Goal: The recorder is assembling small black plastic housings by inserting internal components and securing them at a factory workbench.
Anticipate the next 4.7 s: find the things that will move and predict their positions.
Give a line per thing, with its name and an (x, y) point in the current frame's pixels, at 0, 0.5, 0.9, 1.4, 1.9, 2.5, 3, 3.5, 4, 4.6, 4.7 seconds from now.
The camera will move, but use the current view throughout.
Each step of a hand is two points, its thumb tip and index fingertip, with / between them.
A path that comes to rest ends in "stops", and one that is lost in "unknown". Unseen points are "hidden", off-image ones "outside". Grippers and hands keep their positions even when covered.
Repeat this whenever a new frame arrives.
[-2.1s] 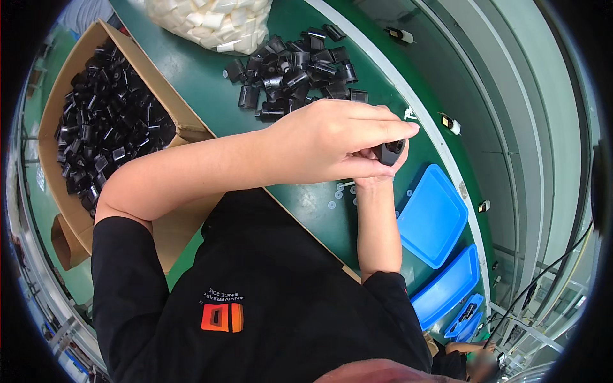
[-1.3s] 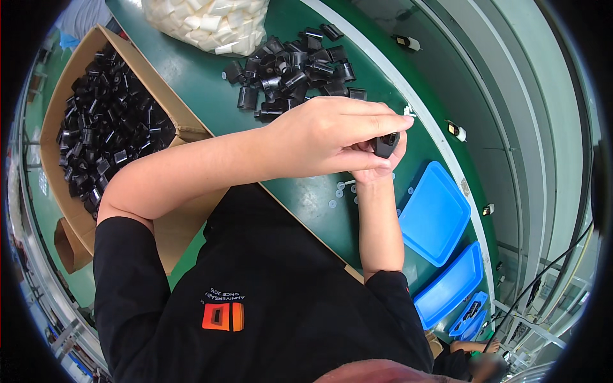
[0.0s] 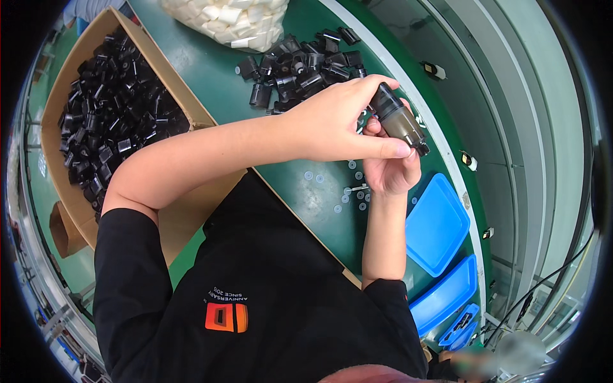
assembled black translucent housing: (397, 119) (425, 132) (424, 120) (420, 124) (490, 160) (492, 210) stops
battery core with white foam sleeve: (468, 161) (468, 161) (468, 161) (468, 161) (468, 161) (505, 204) (414, 145) (395, 109) (426, 129) (513, 148) (503, 143)
left hand: (395, 153)/(394, 90) (389, 154)/(405, 106) (381, 99)/(381, 99) (374, 110)/(373, 108) (357, 104)/(365, 92) (371, 125)/(382, 112) (399, 142)/(408, 126) (381, 107)/(396, 88) (121, 41)/(122, 39) (134, 117)/(139, 102) (125, 106)/(127, 90)
right hand: (413, 154)/(395, 95) (439, 158)/(415, 103) (426, 131)/(418, 102) (401, 121)/(411, 107) (455, 137)/(458, 135) (484, 191)/(490, 197) (390, 148)/(434, 115) (404, 121)/(411, 92) (420, 118)/(432, 99) (454, 135)/(463, 117) (452, 134)/(468, 122)

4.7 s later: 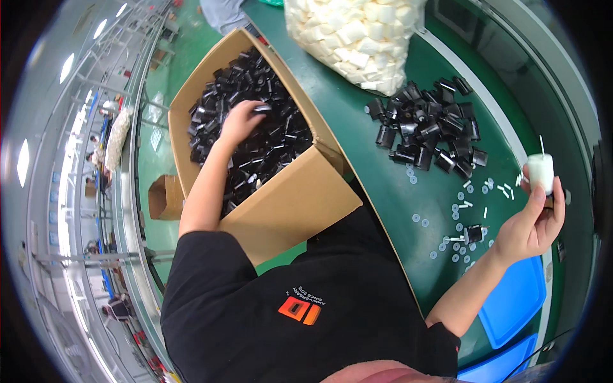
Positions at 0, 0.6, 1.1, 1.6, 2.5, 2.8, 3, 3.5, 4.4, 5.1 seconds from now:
battery core with white foam sleeve: (540, 176) (518, 208) (527, 206) (497, 176) (489, 167) (487, 168) (485, 169) hidden hidden hidden
black translucent housing shell: (261, 110) (437, 125) (492, 169) (470, 160) (473, 159) (473, 163) (473, 166) (461, 187) (465, 161) (452, 153)
left hand: (260, 117)/(262, 105) (393, 136)/(414, 100) (449, 166)/(463, 142) (457, 174)/(467, 149) (450, 175)/(470, 140) (450, 176)/(472, 144) (454, 188)/(476, 148) (464, 201)/(486, 171) (451, 177)/(479, 140) (462, 187)/(466, 112)
right hand: (539, 189)/(553, 178) (481, 200)/(499, 185) (497, 196)/(507, 179) (479, 178)/(488, 161) (479, 166)/(482, 147) (477, 165)/(478, 151) (484, 166)/(483, 152) (482, 162)/(465, 145) (462, 176)/(482, 144) (475, 181)/(460, 134)

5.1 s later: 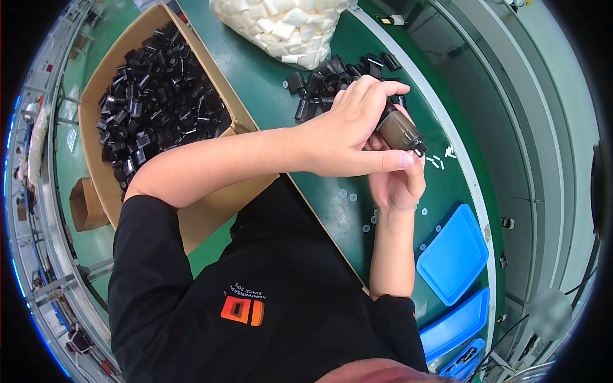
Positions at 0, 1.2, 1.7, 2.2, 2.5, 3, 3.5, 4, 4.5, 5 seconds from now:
black translucent housing shell: (399, 131) (486, 172) (503, 204) stops
black battery core with thin stem: (402, 206) (402, 206) (401, 211) (406, 195) (419, 171) (408, 171) (407, 164) (403, 157) (396, 169) (398, 147)
left hand: (398, 163)/(402, 88) (380, 154)/(411, 106) (366, 174)/(387, 166) (369, 182)/(389, 173) (386, 166)/(400, 152) (386, 161)/(394, 156) (388, 153)/(390, 149) (389, 139)/(398, 135) (376, 161)/(392, 150) (378, 145)/(394, 128)
right hand: (413, 157)/(393, 109) (478, 170)/(486, 167) (409, 221)/(400, 205) (412, 199)/(414, 185) (423, 166)/(423, 158) (397, 179)/(407, 155) (395, 169)/(402, 148) (405, 163)/(420, 131) (400, 166)/(409, 140) (401, 156)/(413, 131)

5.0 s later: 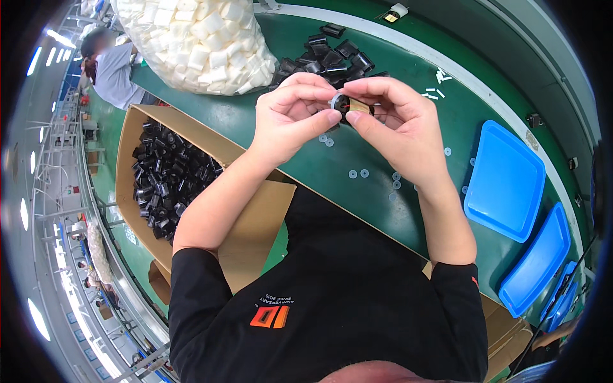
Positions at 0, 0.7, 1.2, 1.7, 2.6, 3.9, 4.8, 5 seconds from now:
black battery core with thin stem: (352, 108) (353, 117) (373, 88) (451, 64) (493, 107) (360, 120) (389, 96) (383, 95)
left hand: (333, 119)/(333, 95) (336, 131)/(339, 108) (347, 132)/(359, 85) outside unknown
right hand: (352, 117)/(348, 87) (359, 124)/(365, 111) (380, 109)/(389, 88) (428, 79)/(431, 54) (437, 99)/(448, 68) (369, 137)/(366, 108) (391, 102)/(397, 79) (387, 99)/(390, 75)

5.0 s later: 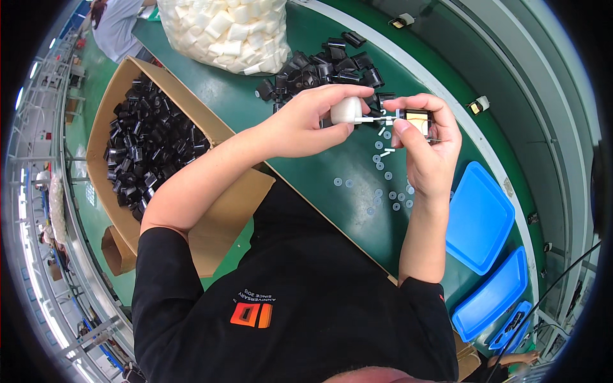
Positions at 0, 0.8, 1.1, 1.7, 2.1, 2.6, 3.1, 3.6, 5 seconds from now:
black battery core with thin stem: (413, 123) (374, 108) (369, 111) (371, 113) (372, 114) (372, 114) (398, 108) (375, 124) (417, 129)
white foam sleeve: (346, 111) (317, 88) (315, 90) (316, 92) (317, 95) (317, 95) (325, 93) (340, 100) (339, 108)
left hand: (349, 128)/(372, 93) (345, 102)/(338, 82) (342, 101)/(336, 83) (344, 105)/(336, 86) (344, 105)/(336, 88) (345, 106)/(337, 88) (345, 113)/(342, 84) (351, 113)/(362, 86) (337, 123)/(348, 104)
right hand: (400, 121)/(408, 101) (383, 103)/(378, 93) (377, 106)/(373, 95) (370, 110)/(368, 97) unknown

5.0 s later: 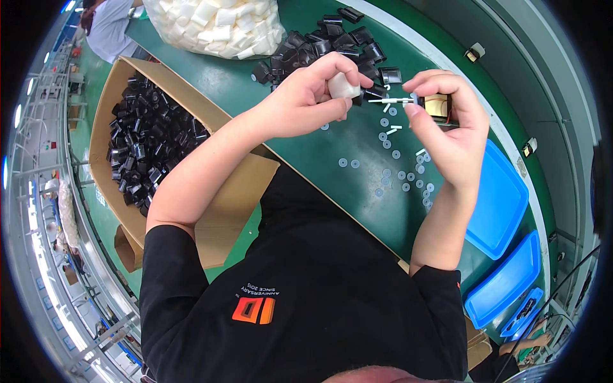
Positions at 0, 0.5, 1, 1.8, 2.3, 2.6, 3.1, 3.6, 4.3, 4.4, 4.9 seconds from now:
black battery core with thin stem: (432, 106) (401, 110) (395, 112) (386, 101) (381, 92) (383, 91) (397, 86) (415, 85) (462, 99) (456, 99) (440, 104)
white foam sleeve: (344, 87) (343, 90) (343, 90) (339, 89) (340, 91) (346, 93) (370, 91) (393, 95) (461, 79) (454, 80) (436, 83)
left hand: (343, 103)/(353, 82) (346, 108)/(347, 85) (345, 105)/(351, 82) (345, 107)/(344, 85) (342, 109)/(361, 58) (344, 113)/(368, 54) (349, 91)/(368, 72) (371, 101)/(396, 82) (186, 107)/(190, 102) (215, 122)/(216, 114) (215, 126)/(216, 122)
right hand: (410, 110)/(415, 92) (382, 110)/(385, 95) (378, 111)/(379, 97) (370, 104)/(372, 88) (364, 95)/(371, 77) (365, 93)/(374, 74) (389, 86)/(398, 61) (408, 89)/(412, 62) (468, 92)/(455, 66) (464, 94)/(450, 65) (449, 100)/(445, 68)

